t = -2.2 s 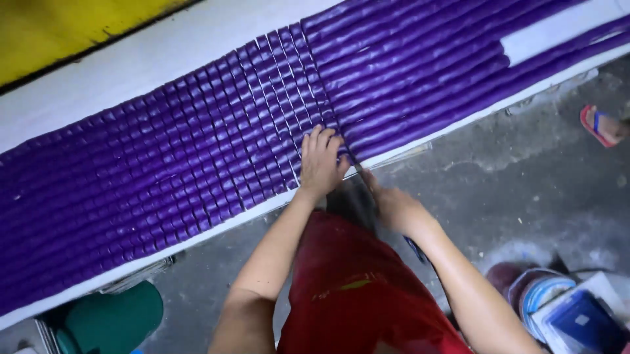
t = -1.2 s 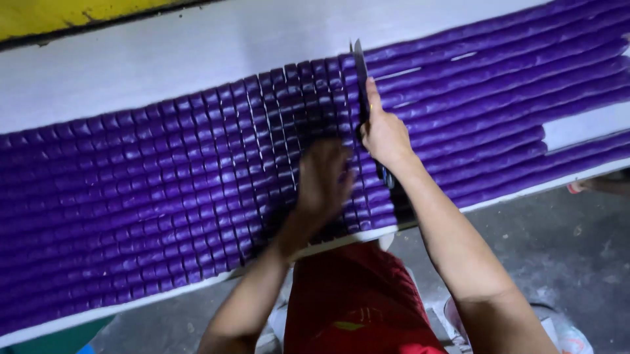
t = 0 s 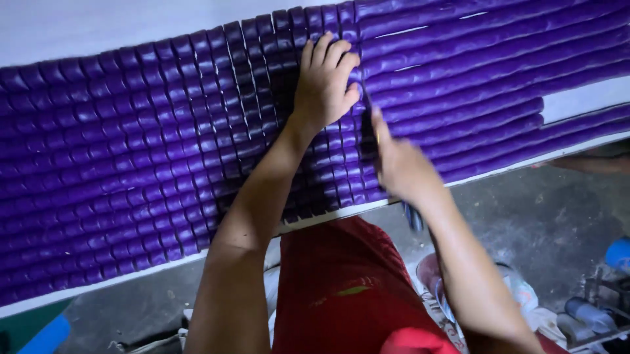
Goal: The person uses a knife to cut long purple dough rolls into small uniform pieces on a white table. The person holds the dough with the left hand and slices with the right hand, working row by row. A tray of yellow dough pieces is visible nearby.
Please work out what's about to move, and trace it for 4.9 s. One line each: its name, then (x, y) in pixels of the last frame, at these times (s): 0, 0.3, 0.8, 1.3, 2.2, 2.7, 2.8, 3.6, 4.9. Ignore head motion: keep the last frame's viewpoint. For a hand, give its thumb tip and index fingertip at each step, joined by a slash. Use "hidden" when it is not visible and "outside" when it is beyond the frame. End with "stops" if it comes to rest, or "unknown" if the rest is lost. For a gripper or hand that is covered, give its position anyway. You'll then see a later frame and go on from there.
kitchen knife with blue-black handle: (384, 152) (383, 172) (395, 223) (426, 153) (384, 42) (395, 103) (396, 118) (405, 211) (399, 64)
left hand: (351, 83)/(356, 62) (362, 140)/(364, 120) (371, 202)/(374, 180) (373, 195)/(375, 175) (360, 29)/(364, 1) (368, 85)/(373, 61) (368, 83)/(372, 63) (385, 182)/(388, 165) (380, 27)/outside
right hand: (378, 161)/(376, 105) (380, 183)/(378, 132) (393, 226)/(385, 186) (415, 172)/(433, 119) (380, 58)/outside (391, 112)/(386, 58) (393, 125)/(386, 70) (402, 215)/(398, 173) (395, 87)/(400, 26)

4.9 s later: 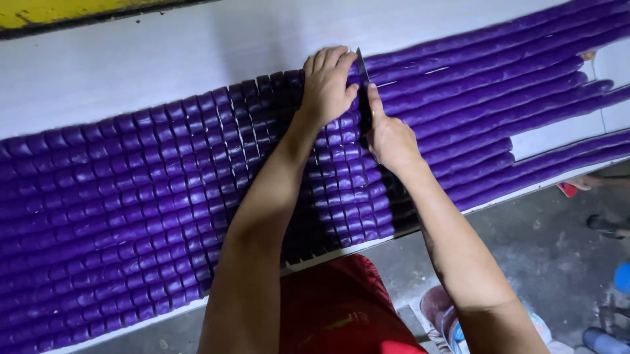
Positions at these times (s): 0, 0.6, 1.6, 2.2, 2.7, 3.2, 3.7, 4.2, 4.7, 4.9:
kitchen knife with blue-black handle: (375, 116) (387, 155) (407, 251) (435, 309) (439, 217) (391, 113) (387, 111) (398, 138) (405, 192) (404, 194)
left hand: (356, 85)/(355, 54) (355, 85)/(354, 65) (372, 184)/(372, 166) (377, 224)/(379, 210) (392, 211)/(389, 188) (381, 177)/(381, 148) (368, 82)/(368, 55) (367, 83)/(369, 58) (371, 122)/(372, 103) (382, 161)/(382, 148)
right hand: (373, 136)/(373, 84) (386, 166)/(375, 116) (407, 274)/(397, 219) (434, 323)/(422, 294) (429, 232)/(447, 199) (384, 132)/(392, 85) (385, 126)/(384, 75) (395, 149)/(387, 99) (405, 204)/(396, 153) (399, 205)/(394, 159)

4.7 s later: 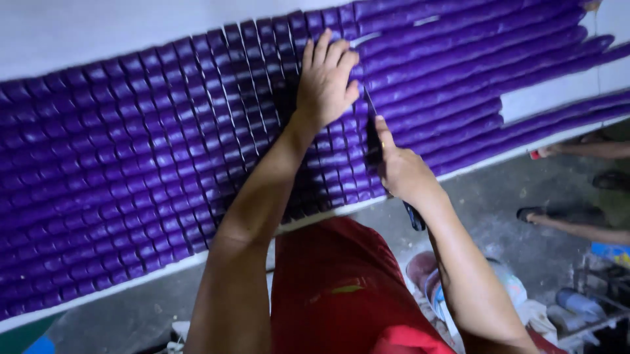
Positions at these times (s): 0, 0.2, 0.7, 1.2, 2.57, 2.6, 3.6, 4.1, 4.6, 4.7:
kitchen knife with blue-black handle: (388, 157) (388, 160) (400, 207) (443, 244) (384, 51) (390, 69) (403, 159) (407, 194) (476, 242) (473, 217)
left hand: (354, 82)/(355, 60) (365, 125)/(365, 110) (380, 176)/(378, 159) (370, 195)/(375, 177) (360, 30)/(363, 4) (360, 30)/(363, 5) (380, 125)/(379, 108) (387, 199)/(389, 171) (386, 191)/(388, 174) (387, 193)/(390, 175)
right hand: (388, 170)/(379, 115) (383, 171)/(378, 122) (398, 214)/(391, 173) (439, 262)/(442, 216) (387, 74)/(383, 7) (390, 85)/(385, 14) (401, 177)/(396, 122) (400, 200)/(401, 161) (474, 258)/(479, 209) (472, 230)/(483, 185)

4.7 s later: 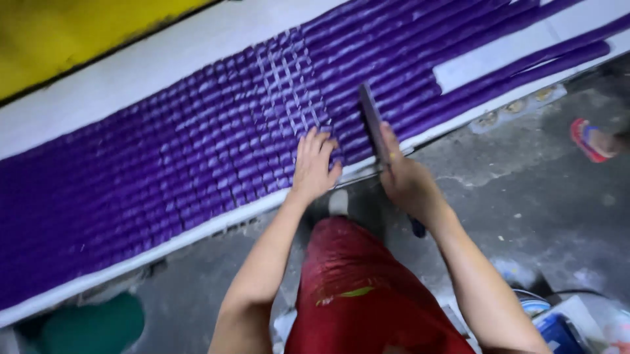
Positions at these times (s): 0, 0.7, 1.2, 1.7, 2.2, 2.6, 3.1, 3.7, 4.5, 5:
kitchen knife with blue-black handle: (386, 157) (324, 57) (324, 57) (328, 58) (322, 48) (332, 70) (340, 106) (364, 154) (397, 143) (351, 116)
left hand: (338, 165)/(336, 148) (323, 106)/(314, 84) (304, 38)/(297, 23) (291, 27)/(288, 18) (305, 32)/(304, 24) (300, 33)/(298, 17) (311, 62)/(309, 44) (334, 108)/(329, 90) (346, 156)/(342, 142) (320, 113)/(317, 98)
right hand: (389, 170)/(385, 126) (323, 69)/(317, 29) (319, 70)/(316, 29) (328, 71)/(322, 28) (312, 48)/(309, 14) (330, 76)/(317, 41) (337, 114)/(326, 73) (358, 159)/(352, 126) (390, 159)/(397, 120) (343, 123)/(347, 102)

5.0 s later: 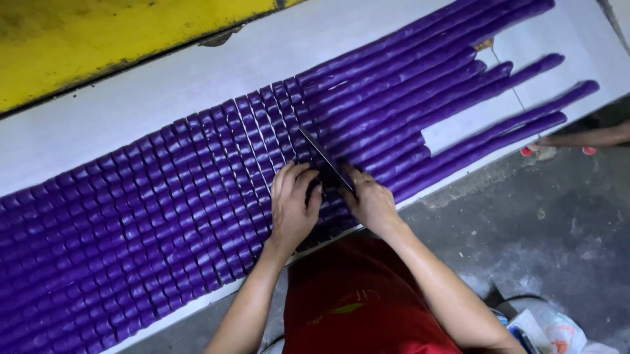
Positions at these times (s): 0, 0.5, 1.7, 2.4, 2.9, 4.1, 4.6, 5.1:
kitchen knife with blue-black handle: (346, 182) (387, 164) (329, 131) (330, 126) (330, 126) (347, 126) (328, 112) (316, 91)
left hand: (320, 188)/(317, 173) (331, 172)/(313, 147) (318, 136)/(304, 111) (315, 151)/(303, 127) (316, 153)/(302, 129) (325, 160)/(314, 133) (301, 116)/(292, 91) (303, 84)/(302, 79)
right hand: (341, 193)/(343, 169) (385, 172)/(386, 168) (332, 132)/(336, 106) (348, 3)/outside outside (343, 136)/(349, 125) (328, 127)/(322, 88) (309, 96)/(307, 64)

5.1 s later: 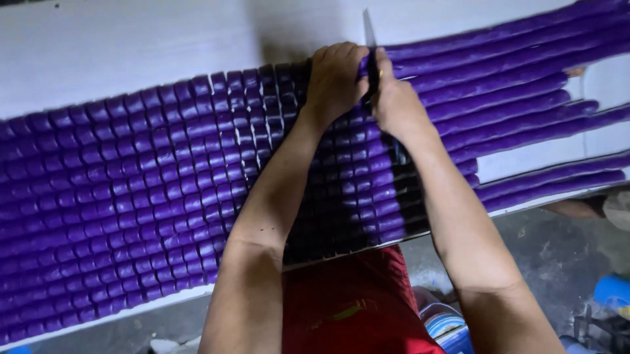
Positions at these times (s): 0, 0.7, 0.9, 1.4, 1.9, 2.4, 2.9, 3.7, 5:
kitchen knife with blue-black handle: (381, 87) (398, 195) (399, 202) (405, 253) (438, 273) (401, 110) (399, 109) (411, 189) (423, 286)
left hand: (365, 72)/(364, 63) (367, 121)/(369, 105) (379, 160)/(379, 145) (394, 222)/(393, 205) (382, 232)/(385, 216) (367, 147)/(367, 133) (377, 68)/(380, 60) (381, 127)/(384, 108) (394, 231)/(395, 214)
right hand: (374, 94)/(381, 49) (388, 210)/(395, 160) (394, 213)/(392, 167) (404, 262)/(399, 221) (437, 292)/(438, 297) (401, 128)/(409, 84) (400, 125)/(401, 69) (409, 202)/(405, 146) (418, 295)/(413, 263)

